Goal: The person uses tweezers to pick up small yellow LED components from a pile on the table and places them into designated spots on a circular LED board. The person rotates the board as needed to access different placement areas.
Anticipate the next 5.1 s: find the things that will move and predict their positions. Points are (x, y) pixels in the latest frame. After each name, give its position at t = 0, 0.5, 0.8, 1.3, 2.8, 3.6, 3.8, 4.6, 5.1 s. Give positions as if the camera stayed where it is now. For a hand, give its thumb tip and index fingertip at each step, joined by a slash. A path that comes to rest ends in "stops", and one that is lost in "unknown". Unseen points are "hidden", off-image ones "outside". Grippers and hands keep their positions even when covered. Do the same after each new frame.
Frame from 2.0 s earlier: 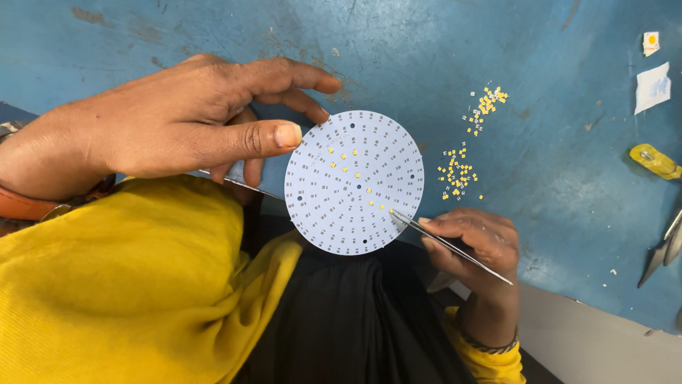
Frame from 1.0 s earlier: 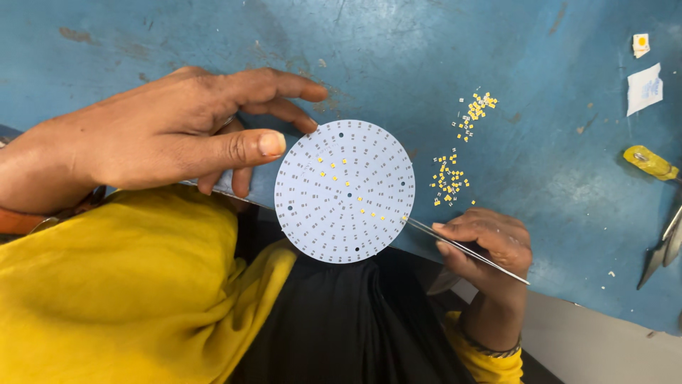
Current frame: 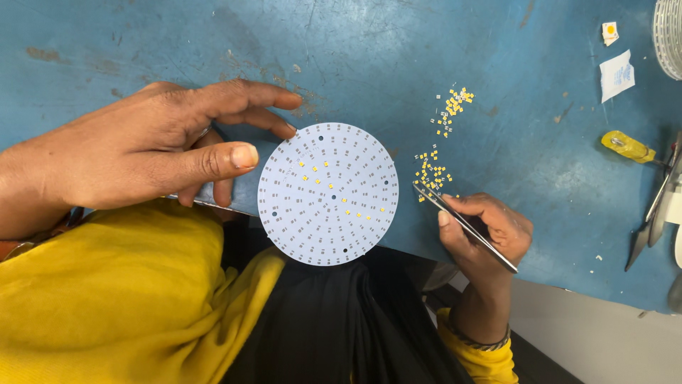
metal tweezers: (466, 227) (464, 228) (444, 238) (441, 230) (467, 219) (429, 230) (458, 231) (492, 205) (491, 221)
left hand: (250, 158)/(289, 101) (251, 156)/(290, 100) (257, 155)/(295, 96) (261, 158)/(297, 97) (256, 158)/(290, 102) (270, 162)/(304, 101) (268, 163)/(305, 101) (266, 164)/(299, 101) (259, 163)/(296, 101)
right hand: (441, 212)/(451, 201) (436, 216)/(448, 204) (414, 227)/(421, 213) (418, 221)/(425, 207) (439, 208)/(452, 197) (401, 226)/(405, 210) (429, 216)/(434, 202) (464, 193)/(474, 181) (459, 204)/(465, 194)

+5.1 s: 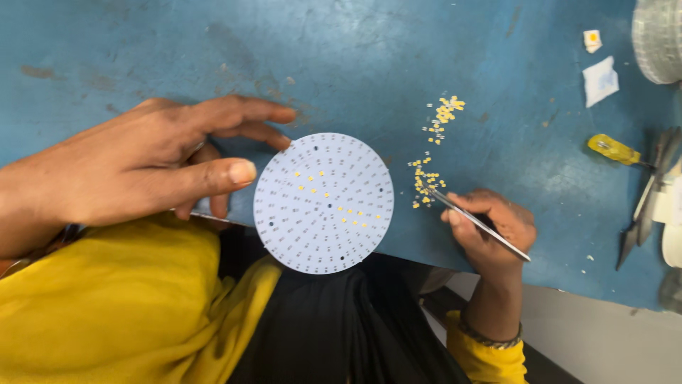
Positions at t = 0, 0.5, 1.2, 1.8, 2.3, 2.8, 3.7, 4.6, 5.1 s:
metal tweezers: (480, 225) (454, 242) (467, 256) (458, 253) (453, 251) (437, 254) (455, 253) (424, 255) (430, 258)
left hand: (248, 174)/(284, 112) (250, 174)/(287, 116) (239, 170)/(275, 111) (233, 167)/(269, 113) (238, 167)/(274, 112) (246, 171)/(281, 115) (241, 168)/(275, 109) (247, 164)/(280, 111) (245, 173)/(278, 115)
right hand: (447, 209)/(454, 199) (424, 238)/(427, 224) (437, 238)/(446, 230) (431, 237)/(442, 226) (428, 237)/(439, 226) (409, 244)/(413, 231) (426, 239)/(434, 225) (401, 248)/(407, 235) (405, 247)/(412, 235)

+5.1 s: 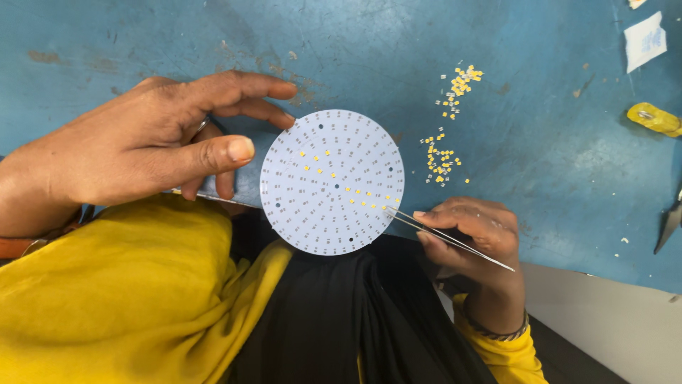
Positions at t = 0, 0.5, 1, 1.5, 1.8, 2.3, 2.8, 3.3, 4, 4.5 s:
metal tweezers: (450, 239) (516, 228) (505, 229) (438, 219) (439, 219) (506, 210) (501, 210) (503, 206) (452, 247) (486, 227)
small yellow LED chip: (467, 180) (467, 180) (467, 180) (371, 190) stops
left hand: (248, 151)/(282, 88) (230, 150)/(264, 90) (230, 150)/(257, 92) (234, 138)/(273, 77) (234, 137)/(271, 79) (231, 144)/(270, 87) (229, 144)/(267, 87) (226, 142)/(264, 85) (250, 137)/(288, 80) (240, 142)/(274, 83)
right hand: (423, 228)/(431, 216) (487, 208)/(498, 201) (482, 209)/(494, 200) (406, 216)/(408, 197) (414, 215)/(416, 195) (479, 195)/(489, 181) (475, 198)/(485, 181) (474, 191)/(485, 177) (420, 233)/(427, 220) (460, 206)/(470, 195)

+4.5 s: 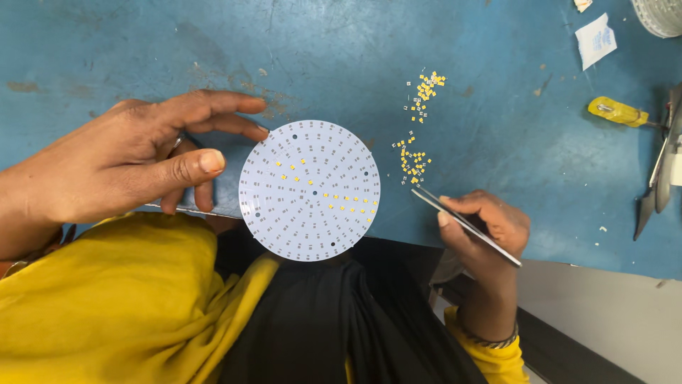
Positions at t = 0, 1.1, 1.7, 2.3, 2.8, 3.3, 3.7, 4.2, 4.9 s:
metal tweezers: (467, 227) (426, 261) (466, 228) (453, 226) (451, 236) (411, 257) (461, 220) (446, 233) (403, 253)
left hand: (218, 159)/(251, 101) (221, 154)/(256, 96) (217, 157)/(250, 96) (214, 156)/(247, 95) (219, 153)/(252, 92) (218, 153)/(250, 93) (208, 153)/(243, 94) (203, 153)/(238, 94) (224, 145)/(259, 91)
right hand: (441, 209)/(451, 198) (393, 250)/(406, 242) (440, 205)/(450, 198) (429, 210)/(440, 197) (419, 216)/(432, 210) (389, 242)/(401, 231) (437, 204)/(448, 193) (420, 221)/(433, 208) (375, 240)/(386, 229)

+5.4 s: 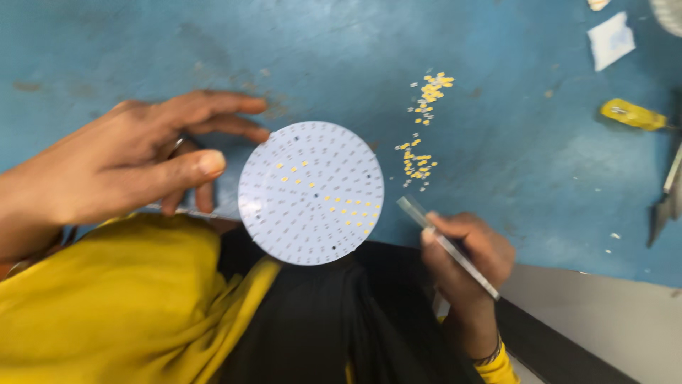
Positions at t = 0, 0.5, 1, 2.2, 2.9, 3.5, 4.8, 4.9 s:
metal tweezers: (450, 247) (473, 217) (473, 214) (379, 275) (495, 220) (437, 239) (390, 283) (390, 282)
right hand: (423, 227)/(437, 218) (451, 197)/(462, 186) (453, 194)/(464, 184) (357, 252)/(371, 249) (476, 192)/(486, 191) (415, 218)/(424, 208) (370, 261)/(384, 262) (369, 260)/(384, 261)

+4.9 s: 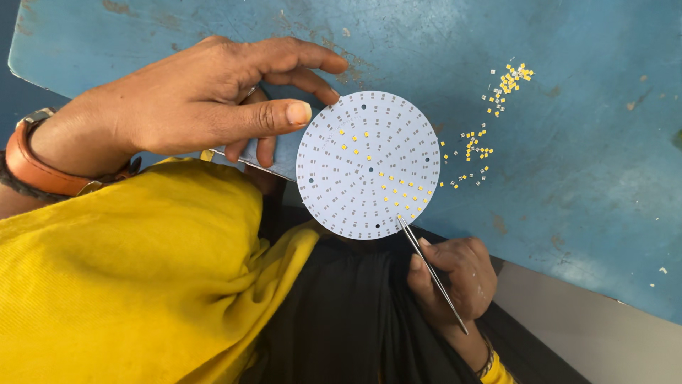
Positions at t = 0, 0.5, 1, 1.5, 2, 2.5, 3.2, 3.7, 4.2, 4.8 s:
metal tweezers: (433, 275) (501, 252) (489, 254) (488, 250) (444, 281) (488, 247) (484, 243) (430, 276) (419, 272) (512, 236)
left hand: (303, 115)/(340, 62) (300, 124)/(338, 73) (300, 122)/(332, 72) (303, 123)/(337, 72) (305, 118)/(339, 68) (303, 119)/(338, 70) (303, 121)/(338, 70) (301, 123)/(335, 69) (298, 122)/(333, 66) (294, 121)/(328, 71)
right hand: (414, 250)/(429, 253) (477, 227)/(493, 225) (466, 231)/(484, 225) (463, 231)/(478, 225) (422, 258)/(439, 262) (467, 226)/(482, 225) (463, 220)/(481, 215) (416, 248)/(429, 250) (402, 248)/(416, 251) (490, 211)/(499, 204)

